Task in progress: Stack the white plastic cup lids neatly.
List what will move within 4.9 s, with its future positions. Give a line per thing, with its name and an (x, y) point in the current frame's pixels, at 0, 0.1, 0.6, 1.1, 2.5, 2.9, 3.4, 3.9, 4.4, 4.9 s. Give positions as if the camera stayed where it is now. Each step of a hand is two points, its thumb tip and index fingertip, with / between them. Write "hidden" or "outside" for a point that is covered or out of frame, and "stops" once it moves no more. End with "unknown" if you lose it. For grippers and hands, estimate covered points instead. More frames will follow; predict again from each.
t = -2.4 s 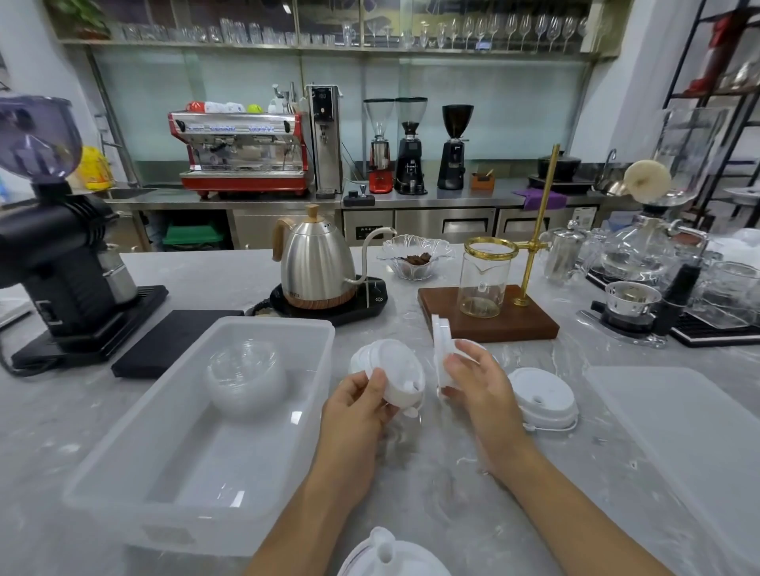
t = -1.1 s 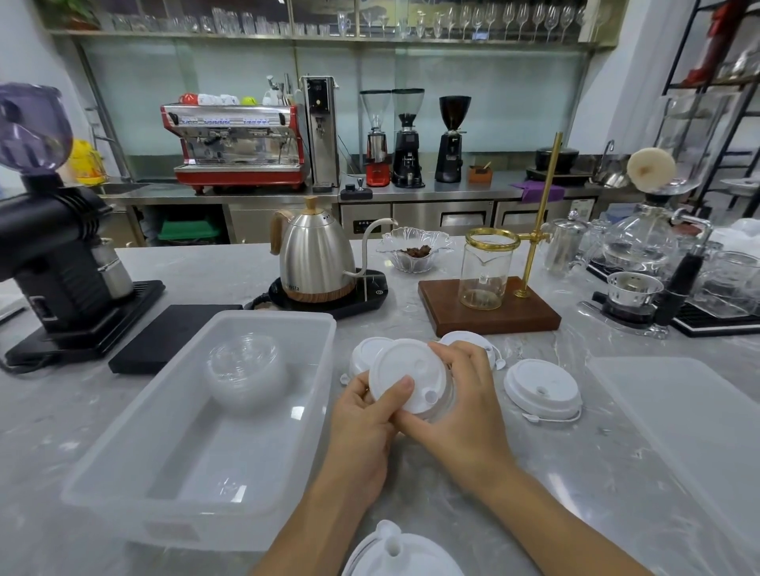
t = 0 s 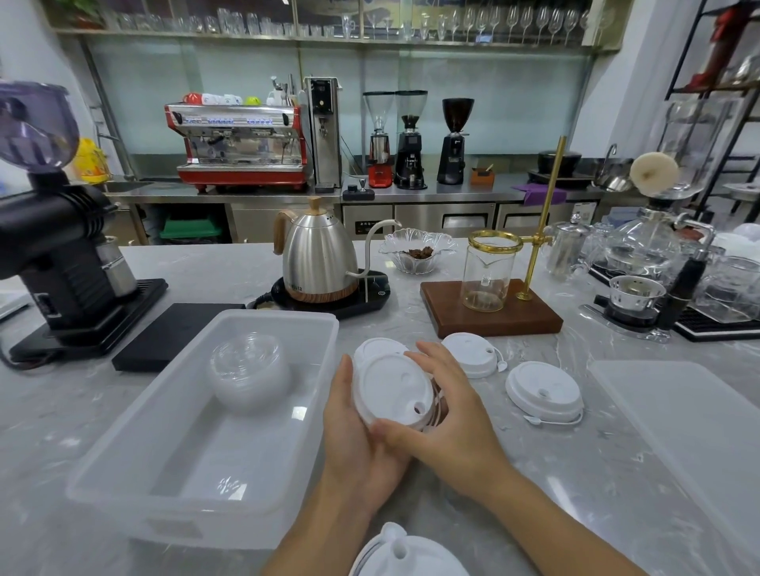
stack of white cup lids: (394, 393) (394, 394) (390, 397) (389, 417) (386, 396) (380, 398) stops
white cup lid: hidden hidden hidden hidden (411, 326) (386, 383) stops
left hand: (358, 353)/(416, 352) (358, 354)/(405, 349) (360, 353)/(398, 346) (384, 368)/(407, 372) (356, 357)/(408, 363) (351, 354)/(406, 352) (351, 353)/(405, 354) (352, 355)/(408, 355) (353, 354)/(405, 351) (353, 346)/(406, 350)
right hand: (371, 429)/(398, 356) (373, 434)/(396, 358) (362, 429)/(403, 377) (436, 360)/(431, 357) (414, 342)/(408, 287) (394, 408)/(359, 335) (396, 410)/(363, 335) (391, 406)/(364, 337) (393, 415)/(360, 341) (388, 417)/(361, 351)

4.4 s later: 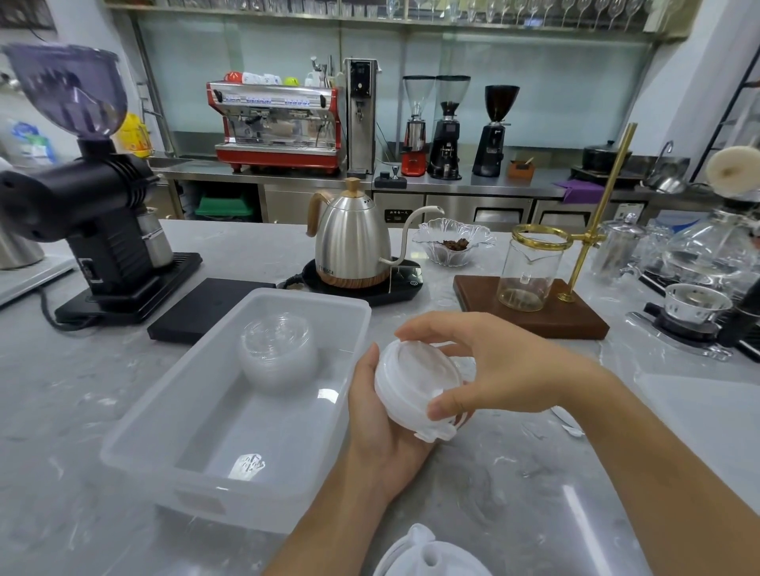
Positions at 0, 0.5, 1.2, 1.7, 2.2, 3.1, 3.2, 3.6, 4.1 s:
white cup lid: (413, 351) (413, 351) (413, 351) (413, 351) (436, 359) (441, 371) (438, 381) (421, 381) (420, 381)
left hand: (386, 344)/(440, 345) (387, 336)/(441, 345) (406, 346)/(444, 359) (400, 350)/(445, 360) (399, 348)/(446, 367) (403, 345)/(458, 360) (407, 340)/(462, 358) (398, 342)/(446, 361) (393, 344)/(443, 358)
right hand: (427, 412)/(396, 331) (422, 413)/(395, 342) (412, 389)/(398, 339) (433, 384)/(415, 355) (435, 379)/(458, 364) (463, 403)/(419, 321) (459, 415)/(409, 339) (439, 307)/(436, 321) (443, 300)/(457, 333)

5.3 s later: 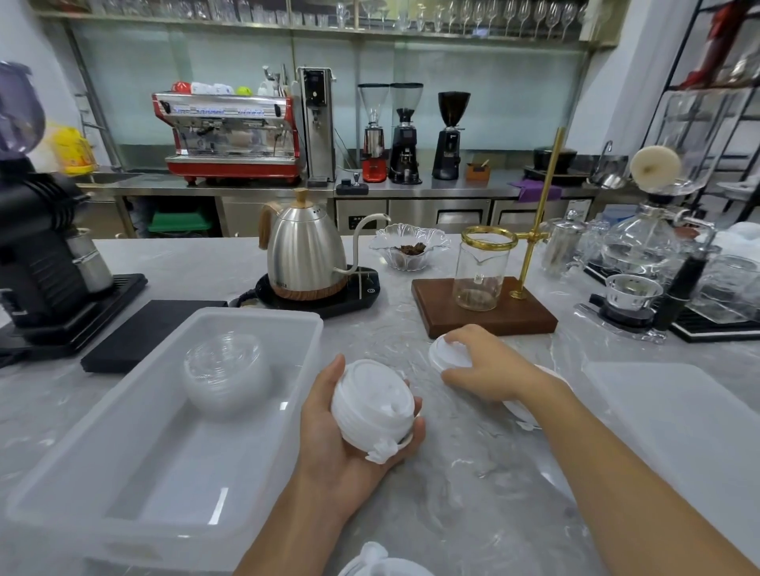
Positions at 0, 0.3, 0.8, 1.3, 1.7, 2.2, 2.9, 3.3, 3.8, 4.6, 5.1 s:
white cup lid: (454, 354) (449, 358) (390, 380) (373, 395) (374, 397) (372, 397) (405, 400) (408, 400) (400, 399) hidden hidden
white cup lid: (538, 395) (538, 395) (538, 395) (538, 395) (538, 395) (538, 395) (538, 395) (553, 401) (512, 369) (389, 400) (386, 402)
left hand: (352, 358)/(404, 383) (355, 357)/(404, 377) (358, 354)/(409, 361) (359, 351)/(413, 368) (358, 354)/(407, 367) (366, 357)/(409, 361) (363, 369)/(401, 375) (371, 371)/(407, 377) (366, 363)/(402, 366) (355, 353)/(410, 361) (355, 356)/(404, 365)
right hand: (440, 372)/(445, 334) (429, 365)/(438, 321) (365, 361)/(388, 341) (342, 391)/(384, 361) (343, 402)/(382, 359) (342, 400)/(383, 361) (510, 363)/(530, 335) (511, 399)/(536, 375) (482, 365)/(491, 336) (372, 407)/(367, 352) (374, 413)/(363, 352)

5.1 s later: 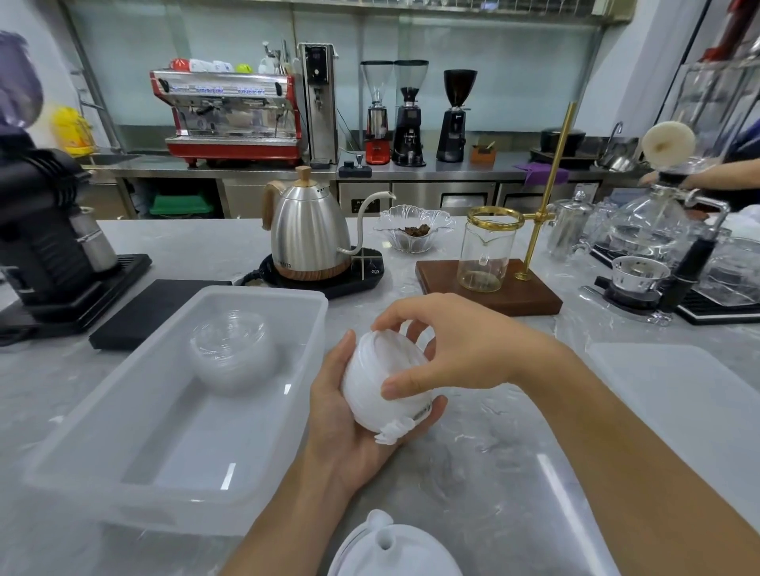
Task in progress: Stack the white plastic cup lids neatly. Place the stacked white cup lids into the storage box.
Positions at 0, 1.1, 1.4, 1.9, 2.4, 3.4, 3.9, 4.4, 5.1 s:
stack of white cup lids: (386, 385) (293, 292) (214, 335) (251, 394) (241, 402) (266, 401) (268, 397) (262, 400) (245, 414)
left hand: (360, 334)/(409, 342) (284, 263)/(316, 257) (203, 300)/(228, 306) (241, 350)/(246, 368) (232, 359)/(238, 375) (238, 390)/(231, 401) (243, 381)/(237, 392) (236, 374)/(218, 390) outside
right hand: (379, 388)/(369, 329) (322, 301)/(313, 210) (308, 341)/(296, 295) (301, 403)/(275, 359) (302, 410)/(272, 363) (306, 410)/(277, 368) (307, 396)/(275, 368) (310, 401)/(275, 353) (439, 489)/(406, 437)

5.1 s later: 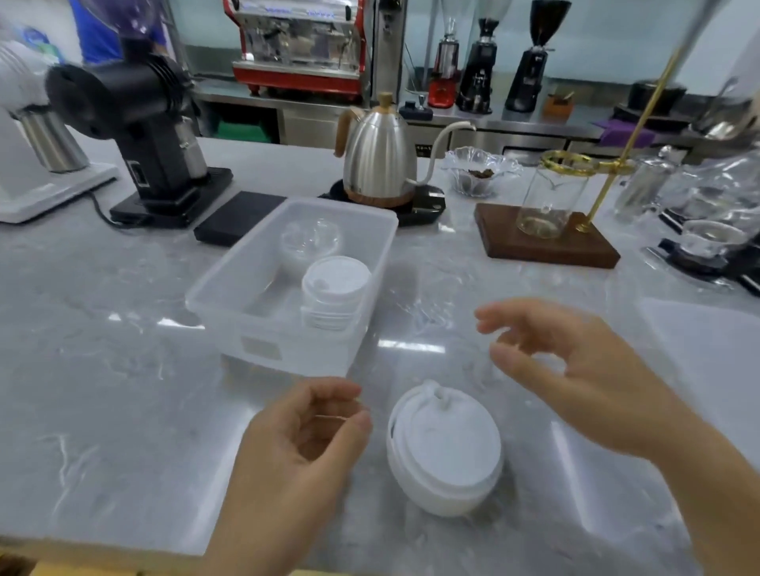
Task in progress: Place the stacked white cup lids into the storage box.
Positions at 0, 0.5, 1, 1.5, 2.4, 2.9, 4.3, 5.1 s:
stack of white spouted cup lids: (444, 449) (442, 450) (445, 450) (451, 451) (460, 440) (442, 444) (230, 258) (238, 266)
left hand: (375, 434)/(366, 397) (419, 484)/(409, 404) (430, 508)/(419, 404) (431, 499)/(430, 405) (428, 462)/(418, 392) (417, 472)/(406, 374) (245, 225)/(246, 216) (273, 243)/(258, 238)
right hand: (499, 351)/(473, 319) (462, 498)/(471, 408) (462, 489)/(471, 400) (459, 485)/(472, 403) (463, 481)/(489, 386) (467, 488)/(483, 368) (287, 240)/(292, 241) (315, 293)/(317, 269)

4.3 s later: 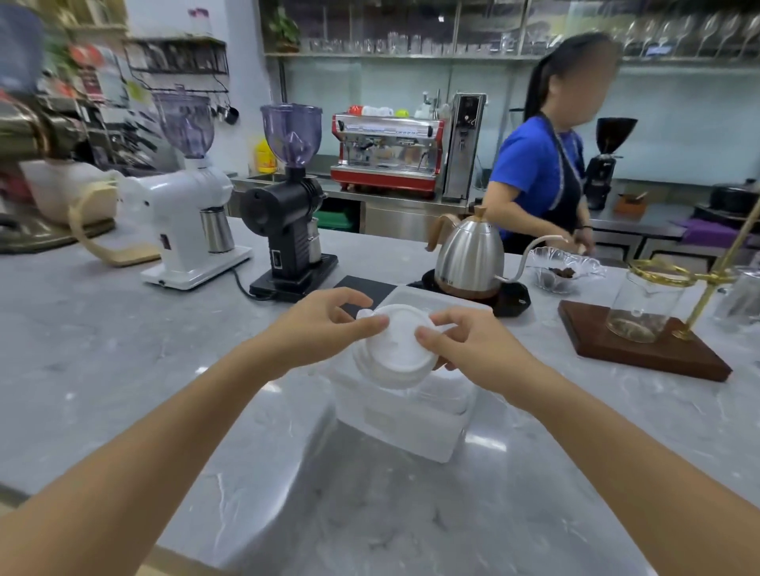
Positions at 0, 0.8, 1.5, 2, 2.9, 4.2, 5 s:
stack of white spouted cup lids: (397, 346) (390, 349) (390, 368) (389, 379) (407, 388) stops
left hand: (391, 316)/(379, 305) (398, 328)/(379, 322) (398, 348)/(363, 354) (392, 361)/(363, 363) (385, 370)/(391, 357) (434, 366)/(415, 374) (575, 356)/(574, 340)
right hand: (415, 329)/(416, 329) (423, 374)/(421, 351) (433, 378)/(428, 368) (435, 376)/(430, 369) (428, 366)/(431, 372) (457, 358)/(446, 361) (608, 364)/(613, 354)

